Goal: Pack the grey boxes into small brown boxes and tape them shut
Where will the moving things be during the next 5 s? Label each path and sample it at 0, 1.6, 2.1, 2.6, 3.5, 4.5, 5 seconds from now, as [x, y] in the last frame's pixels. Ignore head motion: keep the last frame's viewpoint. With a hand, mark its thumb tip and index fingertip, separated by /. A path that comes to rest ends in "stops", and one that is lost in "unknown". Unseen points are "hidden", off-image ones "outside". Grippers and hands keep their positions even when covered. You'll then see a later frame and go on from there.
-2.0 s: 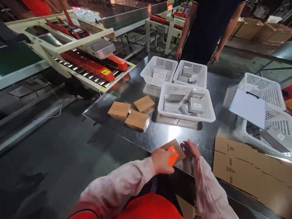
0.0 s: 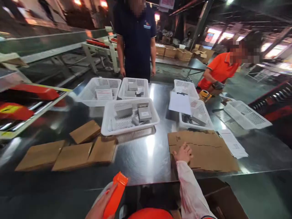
orange tape dispenser: [114, 196] [127, 145] stops
small brown box: [179, 159] hidden hidden [161, 154] [152, 159] [149, 153] [147, 154]
small grey box: [124, 111] [124, 111] [124, 111] [124, 111] [154, 150] [151, 153] [146, 150]

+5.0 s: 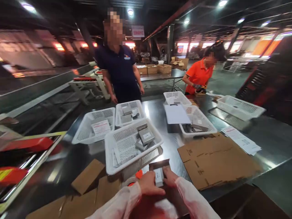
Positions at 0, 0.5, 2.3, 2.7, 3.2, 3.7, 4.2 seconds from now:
orange tape dispenser: [134, 181] [134, 181] [136, 194] [134, 191] [156, 217] outside outside
small brown box: [160, 181] [165, 179] [163, 195] [160, 193] [159, 193] [159, 193] [152, 203]
left hand: [164, 194]/[159, 184] [167, 180]/[165, 171] [130, 210]/[133, 197] [142, 198]/[138, 182] outside/[146, 198] outside/[149, 211] outside
right hand: [163, 179]/[159, 171] [168, 176]/[168, 166] [166, 175]/[164, 176] [164, 175]/[163, 174] [163, 175]/[161, 174] [155, 190]/[156, 177] [150, 209]/[150, 187]

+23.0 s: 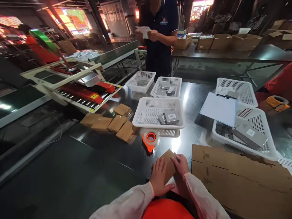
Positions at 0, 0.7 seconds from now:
orange tape dispenser: [150, 140] [148, 151]
left hand: [172, 184]/[167, 162] [146, 159]/[150, 148]

